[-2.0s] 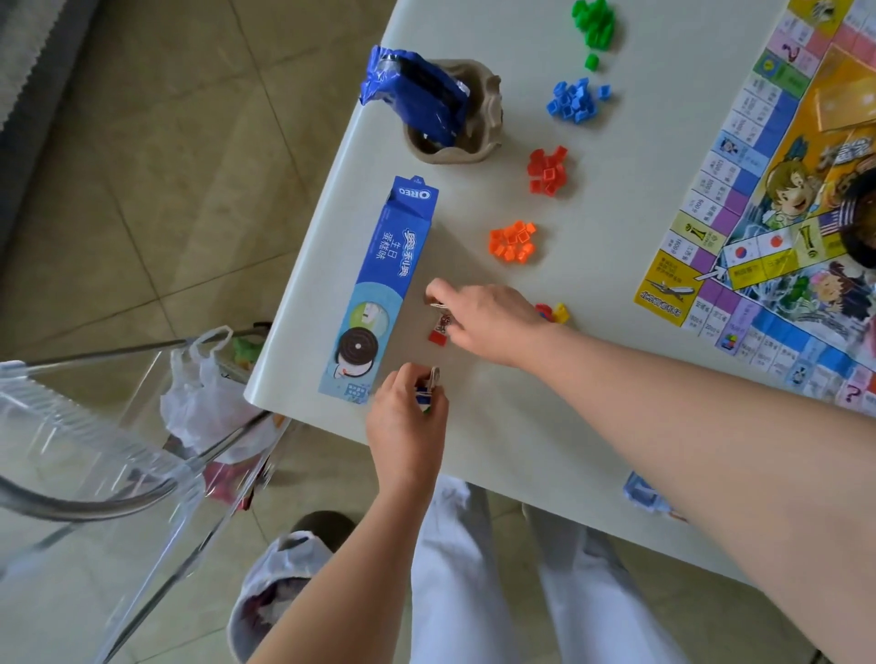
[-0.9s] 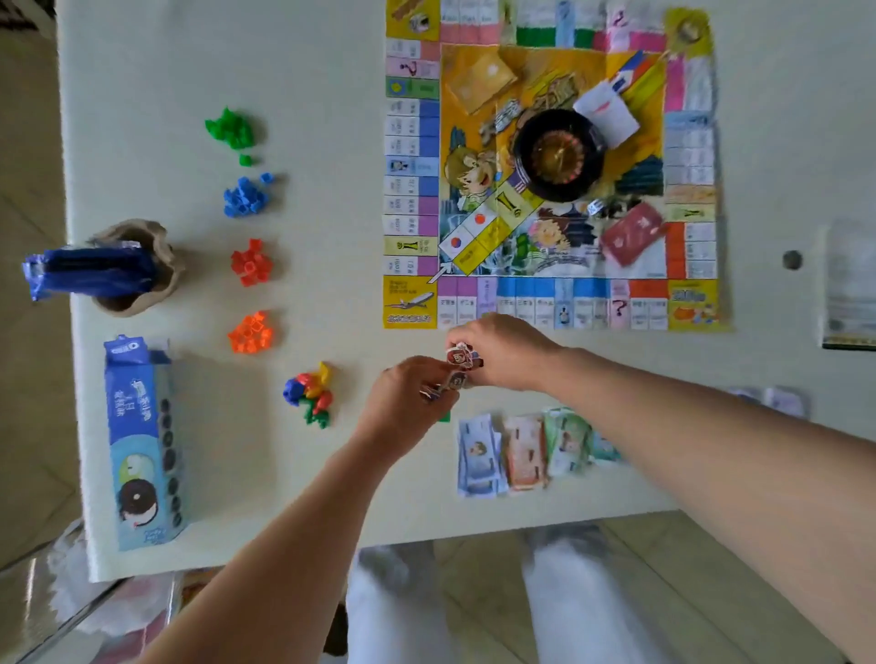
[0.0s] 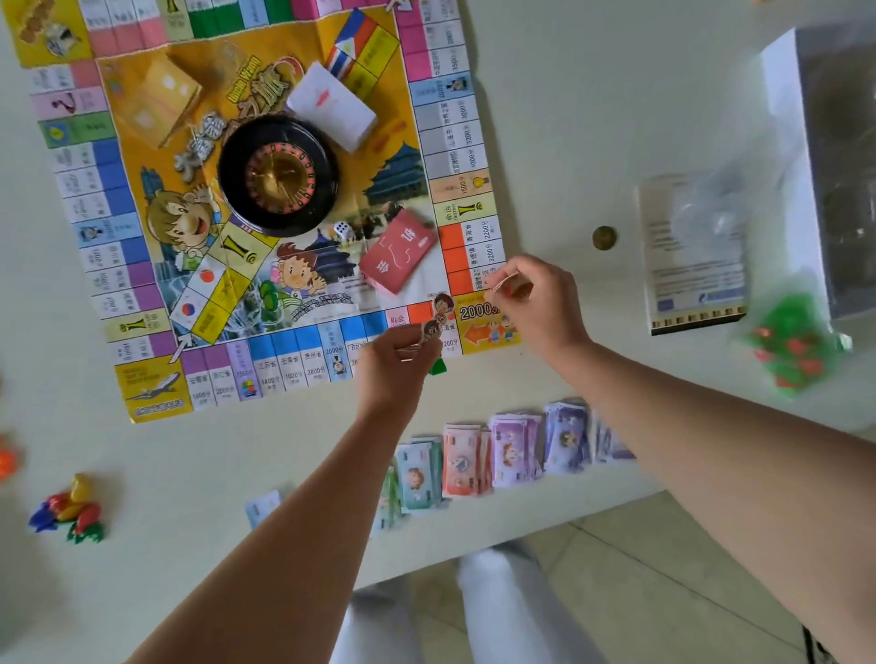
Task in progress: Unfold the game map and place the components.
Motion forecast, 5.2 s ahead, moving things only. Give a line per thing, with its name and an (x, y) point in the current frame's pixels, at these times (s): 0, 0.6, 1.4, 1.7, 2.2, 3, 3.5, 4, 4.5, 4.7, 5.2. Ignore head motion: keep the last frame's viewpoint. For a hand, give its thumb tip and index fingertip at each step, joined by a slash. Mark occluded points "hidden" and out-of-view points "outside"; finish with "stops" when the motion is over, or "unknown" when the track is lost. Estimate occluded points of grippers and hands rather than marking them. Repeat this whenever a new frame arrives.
character standees with red and orange bases: (463, 298) (457, 297) (481, 302) (480, 299) (484, 306) stops
character standee with green base: (434, 345) (419, 350) (460, 359) (463, 338) (489, 360) (500, 322) stops
character standee with blue base: (409, 350) (394, 359) (434, 364) (438, 342) (456, 359) (467, 328) (474, 328) stops
stack of light blue play money: (264, 509) (264, 509) (264, 509) (264, 509) (264, 509) (264, 509) (264, 509) (264, 509) (264, 509) (264, 509) (275, 546)
left hand: (436, 338)/(440, 340) (422, 343)/(427, 341) (464, 352)/(462, 348) (468, 333)/(461, 331) (480, 371)/(470, 349) (465, 335)/(452, 315) (472, 332)/(464, 307) (457, 341)/(453, 303) (343, 459)/(352, 447) (282, 535)/(288, 538) (283, 606)/(290, 621)
right hand: (487, 293)/(491, 287) (481, 317)/(480, 276) (504, 306)/(501, 301) (507, 316)/(519, 290) (483, 374)/(486, 363) (503, 328)/(514, 307) (504, 329)/(500, 300) (510, 335)/(517, 288) (407, 447)/(402, 443) (315, 512)/(300, 494) (283, 554)/(257, 504)

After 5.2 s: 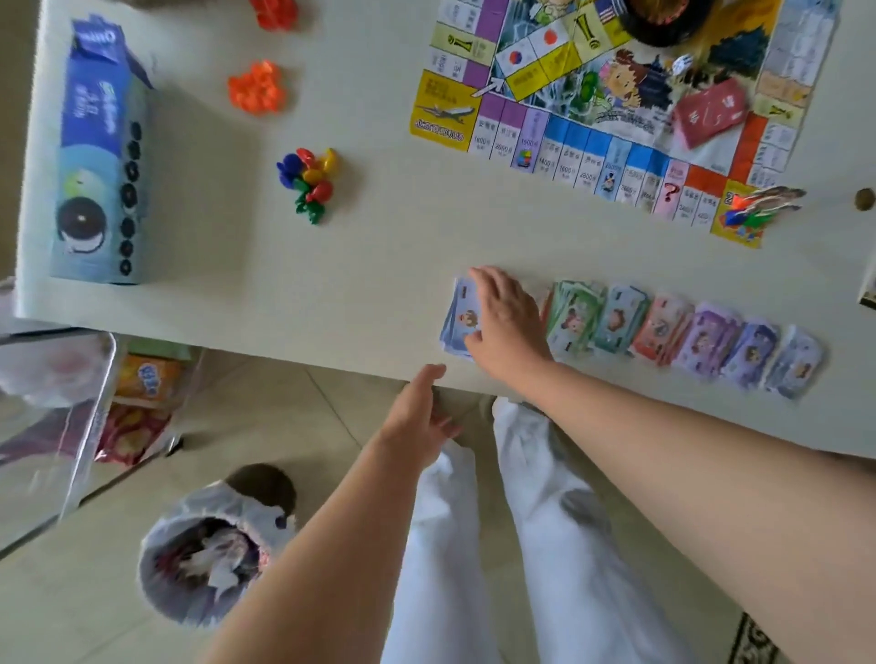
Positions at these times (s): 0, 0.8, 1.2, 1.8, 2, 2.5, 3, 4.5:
stack of light blue play money: (463, 318) (429, 360) (443, 287) (457, 281) (460, 283) (490, 241) (562, 221) (370, 31)
left hand: (450, 373)/(450, 390) (417, 363)/(420, 356) (419, 302)/(416, 279) (451, 274)/(445, 278) (450, 276)/(452, 278) (471, 244)/(467, 252) (574, 205)/(580, 182) (396, 53)/(402, 36)
right hand: (475, 325)/(474, 268) (454, 345)/(448, 334) (473, 295)/(466, 277) (482, 281)/(476, 271) (484, 283)/(479, 273) (501, 270)/(488, 263) (589, 232)/(596, 231) (425, 64)/(428, 79)

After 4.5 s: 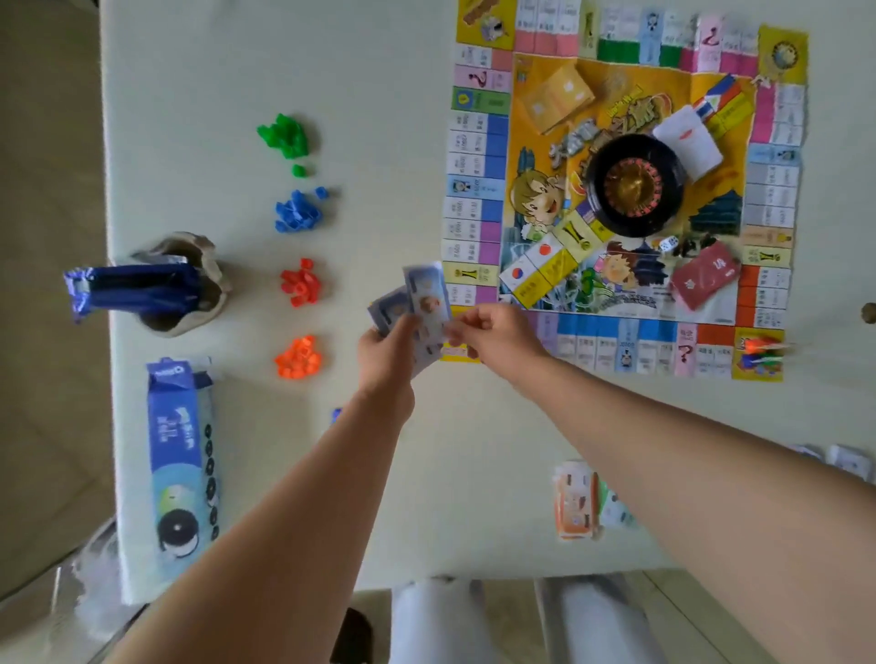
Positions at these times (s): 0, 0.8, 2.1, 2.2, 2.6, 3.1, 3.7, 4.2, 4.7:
stack of light blue play money: (396, 316) (362, 270) (500, 58) (501, 59) (499, 55) (683, 53) (768, 179) (792, 197) (624, 284)
light blue play banknote: (428, 304) (402, 239) stops
light blue play banknote: hidden (384, 267) outside outside stops
light blue play banknote: hidden hidden hidden hidden hidden hidden (834, 202) (827, 229) (827, 229)
left hand: (421, 325)/(424, 315) (390, 273)/(382, 264) (527, 31)/(516, 47) (529, 32)/(516, 48) (532, 29)/(516, 46) (715, 25)/(701, 49) (801, 171)/(788, 179) (788, 220)/(798, 231) (606, 278)/(608, 293)
right hand: (446, 324)/(450, 330) (390, 243)/(394, 237) outside outside/(641, 5) outside (697, 61)/(698, 84) (834, 215)/(834, 214) (832, 158)/(814, 163) (645, 272)/(647, 270)

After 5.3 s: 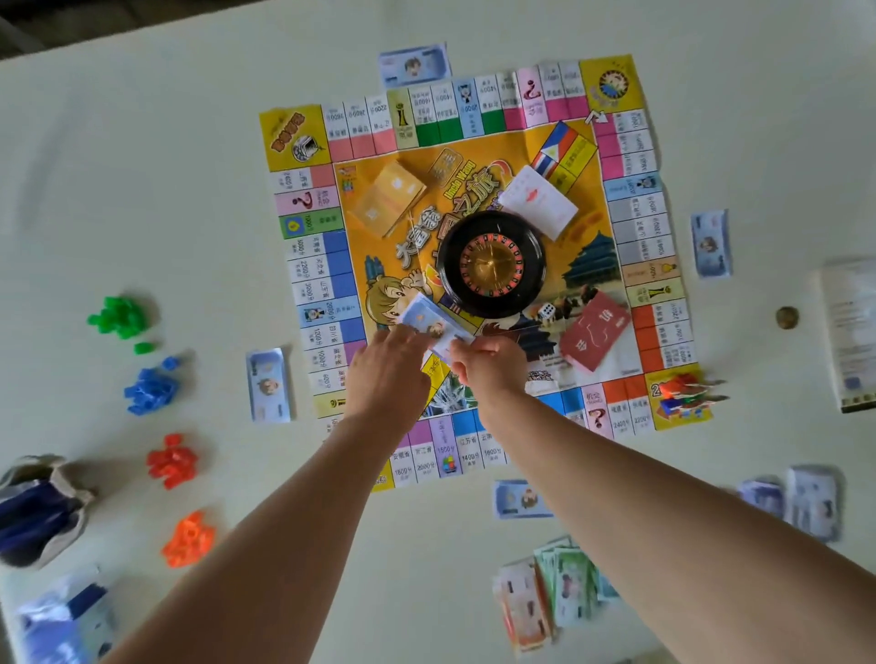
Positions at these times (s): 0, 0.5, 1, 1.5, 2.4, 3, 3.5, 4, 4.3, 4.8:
stack of orange play money: (523, 604) (523, 604) (523, 604) (518, 603) (511, 662) (484, 621) (451, 660) (450, 597) (479, 560) (467, 552)
orange play banknote: hidden hidden hidden hidden hidden hidden hidden hidden (493, 528) (528, 494)
left hand: (415, 360)/(432, 324) (416, 373)/(425, 330) (429, 570)/(452, 566) outside outside outside/(470, 639) outside/(480, 652) (468, 627)/(473, 606) (496, 572)/(498, 550) (498, 555)/(487, 542)
right hand: (451, 343)/(456, 354) (451, 372)/(443, 335) (482, 516)/(461, 509) (533, 619)/(505, 570) outside (505, 636)/(498, 629) outside (482, 622)/(497, 616) (520, 543)/(535, 540) (557, 491)/(571, 471)

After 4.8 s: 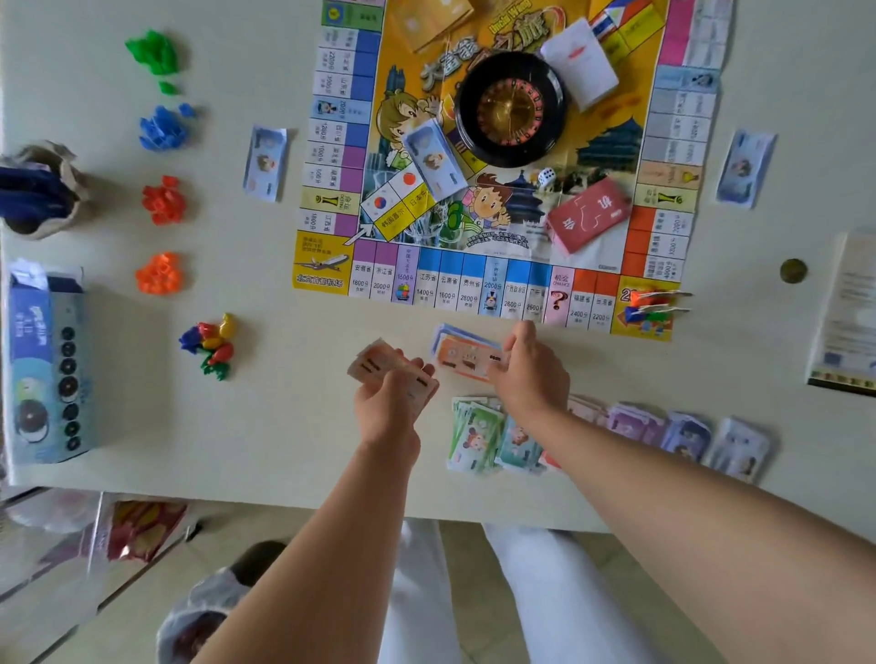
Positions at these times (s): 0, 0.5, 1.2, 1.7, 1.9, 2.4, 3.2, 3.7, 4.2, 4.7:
stack of orange play money: (391, 375) (381, 325) (188, 198) (242, 175) (269, 141) outside outside outside (706, 113) (637, 119)
orange play banknote: hidden (408, 316) (269, 162) stops
orange play banknote: hidden hidden hidden hidden (307, 147) (429, 34) outside stops
orange play banknote: hidden hidden hidden hidden hidden hidden hidden (645, 28) (741, 181) (751, 171)
left hand: (415, 376)/(409, 360) (410, 323)/(404, 320) (188, 199)/(207, 185) (247, 168)/(250, 163) (293, 145)/(291, 135) outside outside outside (720, 111)/(742, 119) (657, 138)/(652, 146)
right hand: (494, 353)/(513, 340) (425, 340)/(432, 338) (271, 183)/(270, 188) (248, 155)/(267, 173) (293, 124)/(306, 116) outside outside (662, 25)/(668, 18) (781, 175)/(780, 167) (663, 86)/(659, 100)

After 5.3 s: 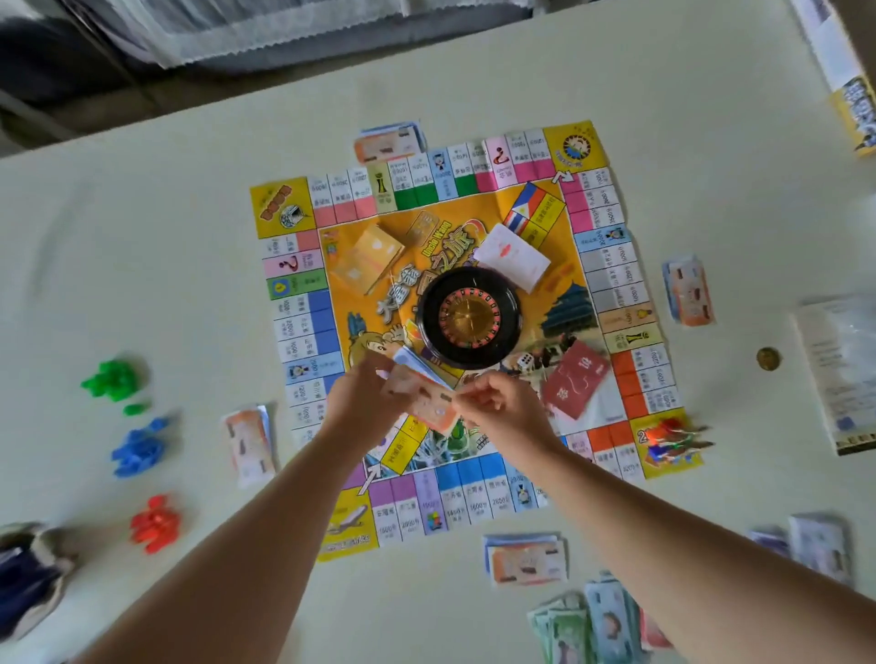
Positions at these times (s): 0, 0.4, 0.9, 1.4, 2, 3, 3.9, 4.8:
stack of orange play money: (423, 397) (419, 378) stops
orange play banknote: (527, 561) (527, 561) (527, 561) (516, 557) (520, 587) (520, 587) (520, 587) (514, 579)
stack of green play money: (563, 633) (563, 633) (563, 633) (563, 633) (563, 633) outside outside outside
left hand: (404, 392)/(397, 370) (392, 408)/(419, 371) (393, 420)/(404, 393) (476, 630)/(496, 632) outside outside outside outside
right hand: (454, 403)/(458, 399) (441, 389)/(446, 388) (448, 416)/(438, 397) (550, 591)/(535, 581) (603, 661)/(550, 609) outside/(559, 646) outside (547, 643)/(516, 603)

